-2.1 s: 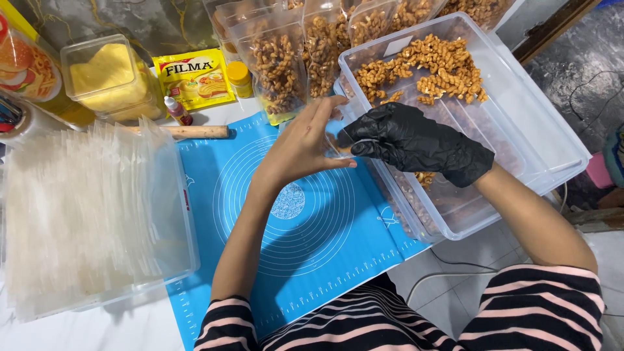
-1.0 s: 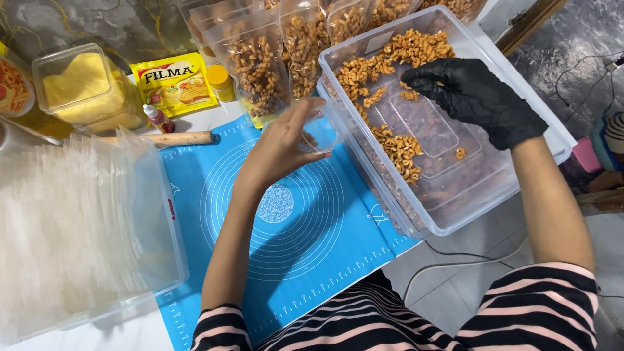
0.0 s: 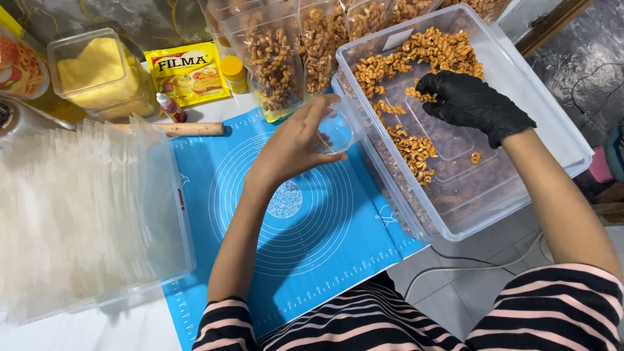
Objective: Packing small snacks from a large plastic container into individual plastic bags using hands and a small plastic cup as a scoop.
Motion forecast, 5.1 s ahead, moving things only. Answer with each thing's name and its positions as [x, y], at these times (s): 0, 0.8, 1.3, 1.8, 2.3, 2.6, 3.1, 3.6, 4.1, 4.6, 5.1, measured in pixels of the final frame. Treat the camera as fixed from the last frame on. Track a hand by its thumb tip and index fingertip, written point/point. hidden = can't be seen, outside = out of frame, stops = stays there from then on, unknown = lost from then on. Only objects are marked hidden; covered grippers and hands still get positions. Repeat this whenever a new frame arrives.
clear plastic zip pouch: [330, 137] [334, 146] [333, 149] [328, 153] [327, 150] [331, 142] [349, 108] [358, 100] [356, 99] [344, 135] [341, 129]
handful of twisted fried snacks: [421, 95] [360, 132] [355, 129] [342, 142] [338, 143] hidden hidden hidden hidden hidden hidden
left hand: [347, 162]/[341, 101] [352, 167]/[347, 103] [352, 178]/[345, 113] [355, 180]/[342, 113] [352, 174]/[341, 107] [354, 171]/[343, 104] [346, 157]/[333, 77] [324, 151]/[333, 81] [325, 165]/[330, 81] [361, 144]/[346, 85] [343, 151]/[349, 101]
right hand: [424, 105]/[422, 91] [370, 149]/[357, 123] [366, 145]/[352, 116] [357, 127]/[343, 112] [357, 130]/[345, 121] [357, 141]/[349, 136] [375, 114]/[370, 109] [393, 98]/[394, 89] [393, 97]/[389, 89] [383, 124]/[367, 110] [393, 122]/[396, 113]

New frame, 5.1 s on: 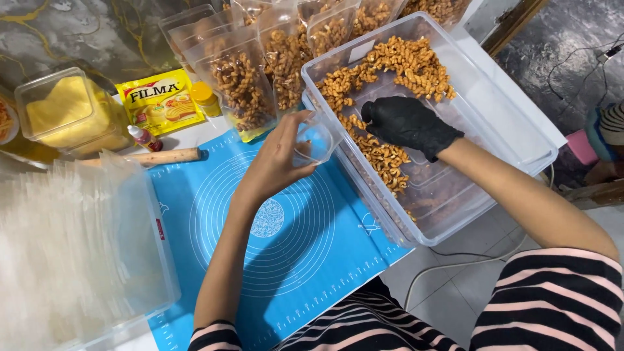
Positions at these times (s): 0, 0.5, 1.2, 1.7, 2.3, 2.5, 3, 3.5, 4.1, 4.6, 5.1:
twisted fried snack piece: [358, 122] [354, 107] hidden hidden hidden hidden hidden hidden hidden hidden hidden
twisted fried snack piece: hidden hidden hidden hidden hidden hidden [404, 152] [343, 120] hidden hidden hidden
left hand: [316, 167]/[314, 119] [321, 160]/[308, 103] [324, 170]/[312, 106] [323, 169]/[309, 108] [327, 171]/[316, 110] [326, 168]/[315, 109] [326, 168]/[314, 108] [334, 170]/[323, 112] [323, 162]/[305, 107] [325, 162]/[307, 105] [323, 155]/[309, 105]
right hand: [367, 131]/[369, 122] [369, 110]/[364, 100] [348, 128]/[347, 121] [362, 116]/[356, 108] [330, 135]/[321, 131] [345, 125]/[337, 120] [408, 160]/[412, 149] [349, 126]/[342, 110] [353, 110]/[342, 96] [345, 112]/[335, 90] [371, 101]/[362, 91]

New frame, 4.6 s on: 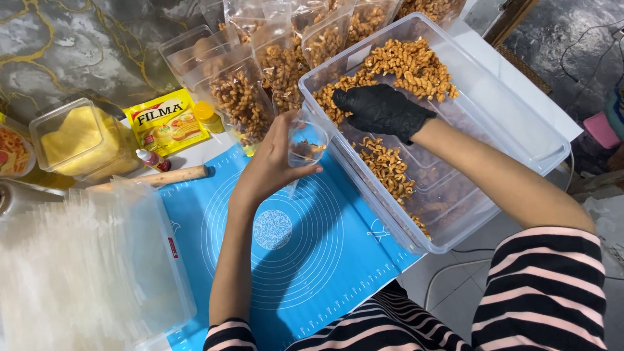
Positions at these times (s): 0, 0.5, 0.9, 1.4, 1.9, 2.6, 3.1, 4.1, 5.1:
clear plastic zip pouch: [304, 149] [305, 150] [307, 153] [303, 152] [303, 153] [304, 153] [302, 151] [291, 142] [300, 145]
twisted fried snack piece: hidden hidden hidden hidden hidden hidden [311, 134] [299, 129] [310, 134]
left hand: [325, 175]/[303, 119] [322, 168]/[306, 119] [327, 175]/[307, 118] [323, 174]/[303, 119] [326, 176]/[302, 117] [326, 176]/[302, 118] [322, 172]/[300, 115] [311, 162]/[288, 116] [317, 163]/[301, 122]
right hand: [345, 119]/[334, 98] [368, 109]/[358, 100] [321, 138]/[305, 124] [348, 122]/[336, 114] [355, 135]/[346, 125] [370, 108]/[361, 102] [327, 135]/[321, 119] [341, 125]/[333, 115] [352, 109]/[350, 104]

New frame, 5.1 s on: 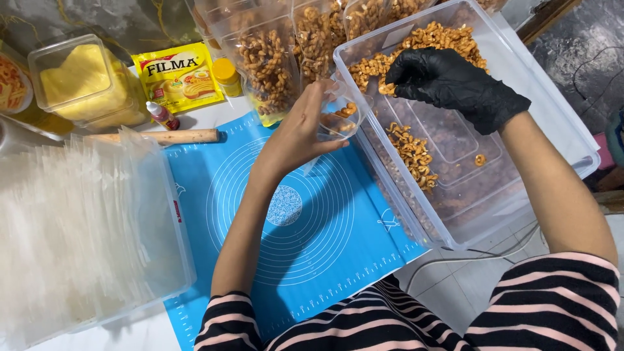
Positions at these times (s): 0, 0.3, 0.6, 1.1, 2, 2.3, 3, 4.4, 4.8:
clear plastic zip pouch: [333, 121] [336, 122] [331, 123] [328, 128] [332, 169] [329, 169] [331, 166] [327, 163] [326, 164]
twisted fried snack piece: [387, 89] [360, 104] [343, 110] hidden hidden hidden hidden hidden hidden
left hand: [347, 142]/[339, 96] [350, 146]/[340, 96] [349, 146]/[335, 91] [352, 141]/[315, 73] [336, 182]/[345, 149] [335, 179]/[341, 147] [333, 174]/[338, 154] [325, 159]/[336, 133] [328, 163]/[337, 153]
right hand: [393, 90]/[390, 84] [373, 105]/[361, 94] [371, 103]/[354, 87] [351, 112]/[344, 108] [359, 169]/[353, 158] [345, 162]/[335, 138] [343, 153]/[328, 133] [333, 140]/[340, 136] [334, 147]/[340, 132]

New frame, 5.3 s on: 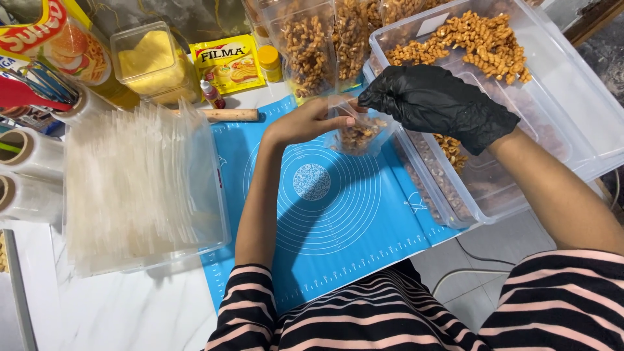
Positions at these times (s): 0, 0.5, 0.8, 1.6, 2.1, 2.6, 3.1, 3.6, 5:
clear plastic zip pouch: [358, 129] [357, 124] [362, 109] [361, 101] [365, 98] [365, 104] [363, 99] [357, 94] [351, 95]
twisted fried snack piece: hidden hidden hidden hidden hidden [429, 64] [369, 85] [359, 77] [353, 77]
left hand: [359, 122]/[361, 120] [361, 115]/[364, 114] [371, 111]/[342, 36] [378, 118]/[350, 30] [381, 115]/[373, 31] [379, 119]/[375, 38] [380, 114]/[370, 30] [374, 116]/[363, 28] [363, 116]/[352, 25]
right hand: [370, 109]/[368, 103] [374, 114]/[369, 107] [379, 89]/[383, 90] [424, 77]/[421, 60] [422, 89]/[428, 72] [433, 78]/[434, 67] [378, 77]/[369, 66] [417, 58]/[403, 50] [423, 41]/[422, 27]

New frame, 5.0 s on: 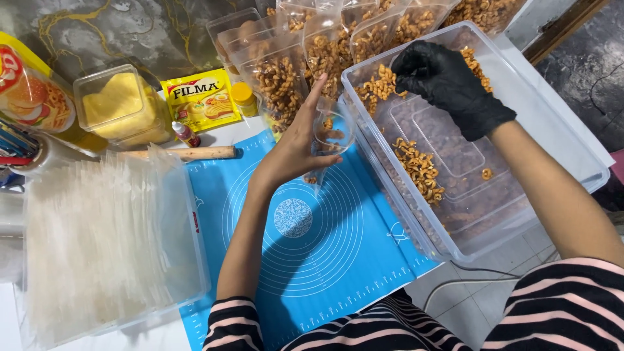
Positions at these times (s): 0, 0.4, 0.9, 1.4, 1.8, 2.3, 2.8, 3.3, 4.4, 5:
clear plastic zip pouch: [327, 142] [336, 144] [334, 142] [332, 142] [332, 142] [334, 141] [327, 147] [285, 190] [245, 184] [238, 160]
twisted fried snack piece: hidden hidden hidden hidden [415, 85] [392, 83] hidden hidden hidden hidden
left hand: [341, 161]/[323, 77] [346, 160]/[327, 80] [348, 160]/[330, 79] [345, 160]/[328, 79] [345, 161]/[329, 81] [347, 161]/[328, 81] [346, 156]/[318, 81] [299, 185]/[241, 117] [262, 166]/[251, 144] [237, 128]/[237, 125]
right hand: [394, 84]/[393, 70] [347, 122]/[338, 112] [353, 115]/[346, 118] [412, 95]/[412, 80] [415, 91]/[413, 78] [400, 86]/[396, 77] [330, 123]/[330, 121] [298, 167]/[292, 162] [255, 152]/[252, 143] [254, 124]/[253, 93]

